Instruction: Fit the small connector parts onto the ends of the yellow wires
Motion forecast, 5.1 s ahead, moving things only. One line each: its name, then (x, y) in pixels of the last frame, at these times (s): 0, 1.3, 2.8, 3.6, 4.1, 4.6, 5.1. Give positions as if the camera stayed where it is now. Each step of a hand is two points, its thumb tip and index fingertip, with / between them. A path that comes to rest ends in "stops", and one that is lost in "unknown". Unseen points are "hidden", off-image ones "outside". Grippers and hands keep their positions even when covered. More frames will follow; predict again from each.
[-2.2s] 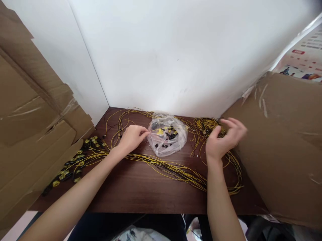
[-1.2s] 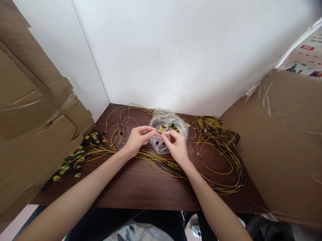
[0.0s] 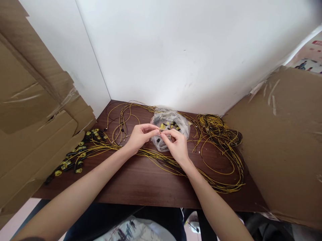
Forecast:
left hand: (160, 131)/(160, 130) (160, 131)/(161, 133) (160, 134)/(161, 133) (160, 134)/(161, 134) (161, 134)/(161, 134) (160, 134)/(161, 134) (156, 126)/(158, 130)

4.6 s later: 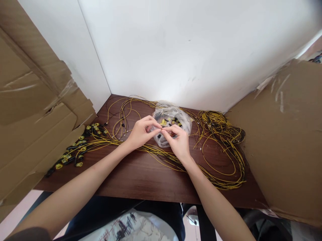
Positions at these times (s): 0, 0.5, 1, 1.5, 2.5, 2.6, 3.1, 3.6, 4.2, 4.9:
left hand: (161, 130)/(162, 129) (157, 121)/(159, 126) (160, 129)/(161, 130) (159, 130)/(160, 131) (160, 129)/(160, 130) (160, 129)/(160, 130) (160, 129)/(160, 130) (160, 129)/(160, 130) (159, 125)/(159, 125) (160, 130)/(161, 131)

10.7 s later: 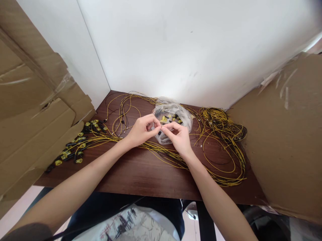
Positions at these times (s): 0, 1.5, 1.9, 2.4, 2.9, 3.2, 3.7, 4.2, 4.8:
thin yellow and black wire: (162, 127) (172, 121) (173, 121) (173, 121) (175, 120) (167, 121) (161, 120) (164, 121) (162, 123)
small black and yellow connector: hidden hidden hidden hidden (169, 117) (164, 120) (159, 120) stops
left hand: (160, 128)/(160, 129) (167, 116)/(166, 117) (170, 117)/(168, 118) (169, 118)/(168, 120) (167, 115)/(167, 118) (163, 124)/(165, 125) (158, 125)/(157, 124) (160, 123)/(161, 121) (159, 122)/(159, 120)
right hand: (163, 128)/(161, 129) (172, 122)/(171, 124) (174, 121)/(173, 122) (174, 122)/(172, 122) (176, 120)/(174, 121) (167, 122)/(167, 121) (161, 119)/(161, 119) (165, 122)/(164, 122) (162, 124)/(161, 125)

